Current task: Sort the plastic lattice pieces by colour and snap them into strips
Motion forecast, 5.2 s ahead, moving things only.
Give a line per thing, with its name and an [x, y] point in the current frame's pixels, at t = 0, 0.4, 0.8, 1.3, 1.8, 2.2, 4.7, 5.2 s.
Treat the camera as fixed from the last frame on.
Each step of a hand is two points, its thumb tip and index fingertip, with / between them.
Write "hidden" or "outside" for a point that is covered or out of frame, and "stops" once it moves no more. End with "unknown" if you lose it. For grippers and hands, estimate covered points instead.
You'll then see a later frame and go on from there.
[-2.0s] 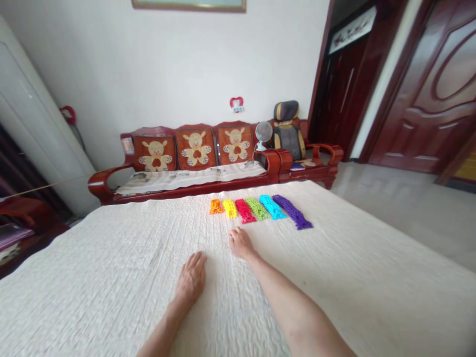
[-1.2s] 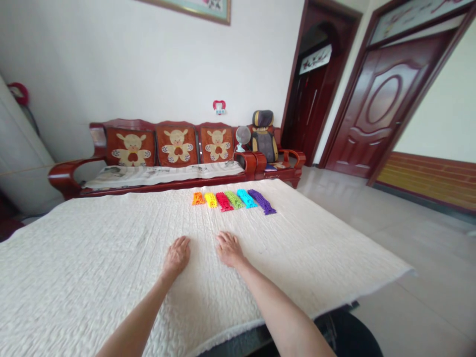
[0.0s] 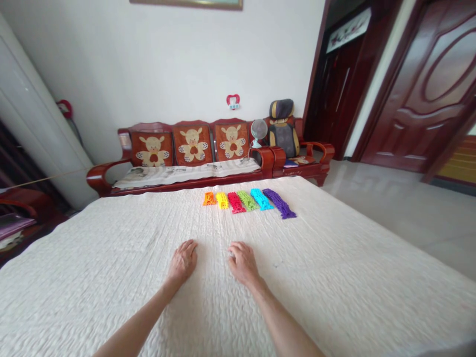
orange plastic lattice strip: [210, 198] [210, 198] [210, 198] [210, 198] [210, 198] [210, 198] [205, 206] [183, 219]
left hand: [193, 250]/[197, 244] [193, 250]/[197, 244] [193, 250]/[197, 244] [193, 251]/[198, 244] [193, 251]/[198, 244] [193, 252]/[198, 245] [201, 202]/[202, 199] [174, 217]/[173, 212]
right hand: [233, 256]/[228, 251] [232, 256]/[227, 251] [233, 256]/[227, 251] [234, 256]/[227, 251] [235, 259]/[228, 254] [235, 261]/[228, 257] [207, 208]/[207, 202] [188, 220]/[184, 213]

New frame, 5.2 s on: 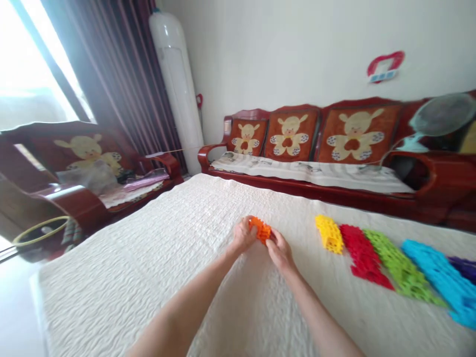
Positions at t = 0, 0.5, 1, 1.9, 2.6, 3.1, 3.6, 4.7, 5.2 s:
orange plastic lattice strip: [260, 229] [217, 224] [172, 224] stops
yellow plastic lattice strip: [329, 234] [329, 234] [329, 234] [329, 234] [330, 233] [330, 236] [322, 233] [186, 205] [184, 216]
left hand: [252, 226]/[252, 218] [210, 223]/[209, 215] [160, 222]/[155, 215] [230, 221]/[228, 212] [324, 216]/[327, 213] [327, 225]/[329, 221] [326, 240]/[324, 227] [187, 209]/[185, 202] [195, 218]/[202, 206]
right hand: [267, 239]/[264, 226] [219, 233]/[219, 222] [174, 235]/[169, 229] [321, 256]/[319, 242] [323, 261]/[328, 241] [329, 257]/[338, 241] [328, 257]/[334, 240] [210, 241]/[210, 227] [300, 266]/[290, 249]

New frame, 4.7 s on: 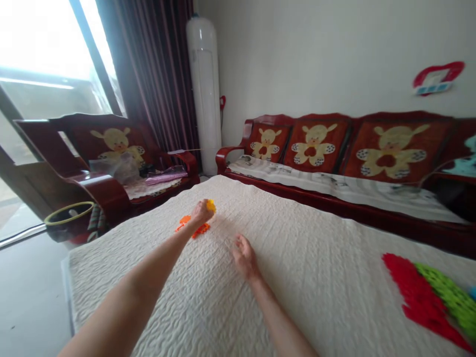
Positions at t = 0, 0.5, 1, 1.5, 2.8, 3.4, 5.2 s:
yellow plastic lattice strip: [210, 207] [207, 219] stops
red plastic lattice strip: [418, 294] [418, 294] [418, 294] [412, 292] [353, 276] [262, 250] [186, 234]
left hand: [211, 212]/[210, 204] [218, 222]/[225, 210] [342, 261]/[343, 254] [416, 265]/[413, 261] [371, 287]/[362, 261] [261, 256]/[258, 235] [222, 244]/[222, 229]
right hand: [236, 250]/[235, 234] [346, 299]/[332, 276] [442, 342]/[426, 319] [451, 345]/[434, 317] [391, 323]/[384, 296] [276, 274]/[270, 255] outside

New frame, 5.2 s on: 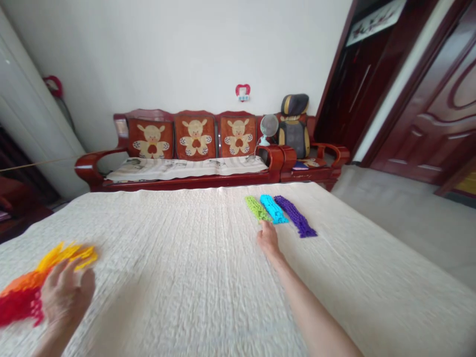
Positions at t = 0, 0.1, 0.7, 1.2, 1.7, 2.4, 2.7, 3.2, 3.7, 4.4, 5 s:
green plastic lattice strip: [257, 208] [257, 208] [257, 209] [257, 211] [259, 214] [207, 226] [139, 236] [105, 232] [95, 234] stops
left hand: [89, 270]/[87, 255] [136, 248]/[134, 237] [245, 197]/[242, 194] [256, 199]/[254, 196] [262, 204]/[262, 204] [198, 218]/[198, 214] [123, 230]/[126, 226] [83, 239]/[84, 240] unknown
right hand: [263, 231]/[259, 222] [264, 230]/[259, 221] [264, 231]/[259, 221] [263, 230]/[259, 220] [264, 228]/[263, 219] [208, 240]/[208, 233] [141, 251]/[137, 243] [111, 253]/[98, 247] [205, 238]/[198, 234] [280, 230]/[277, 221] [282, 228]/[278, 220]

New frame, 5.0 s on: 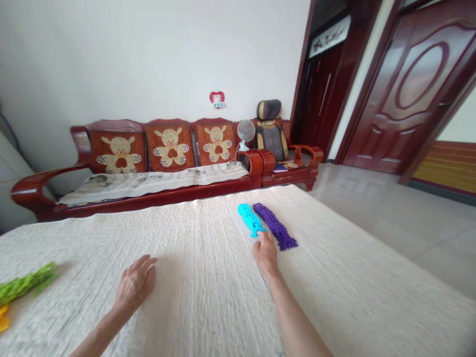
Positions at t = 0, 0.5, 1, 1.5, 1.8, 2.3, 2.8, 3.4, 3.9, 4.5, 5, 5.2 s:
light blue plastic lattice strip: [251, 219] [251, 221] [251, 222] [250, 221] [251, 222] [245, 227] [172, 265] outside outside outside stops
right hand: [260, 241]/[255, 232] [260, 243]/[255, 232] [259, 243]/[255, 233] [260, 240]/[257, 230] [260, 238]/[260, 227] [249, 238]/[252, 230] [171, 283]/[176, 268] outside outside [178, 312]/[167, 297] [282, 253]/[288, 238] [278, 243]/[287, 230]

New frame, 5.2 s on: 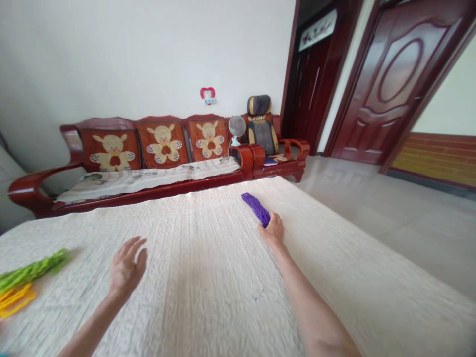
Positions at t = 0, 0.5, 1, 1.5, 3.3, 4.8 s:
purple plastic lattice strip: [257, 209] [257, 209] [258, 211] [262, 211] outside outside
left hand: [146, 250]/[148, 242] [241, 199]/[238, 197] [252, 195]/[248, 193] [262, 202]/[261, 201] [5, 294]/outside [22, 352]/[35, 332]
right hand: [262, 225]/[270, 214] [262, 223]/[267, 212] [264, 224]/[268, 212] [265, 224]/[270, 208] [10, 341]/[27, 296] [197, 263]/[197, 256]

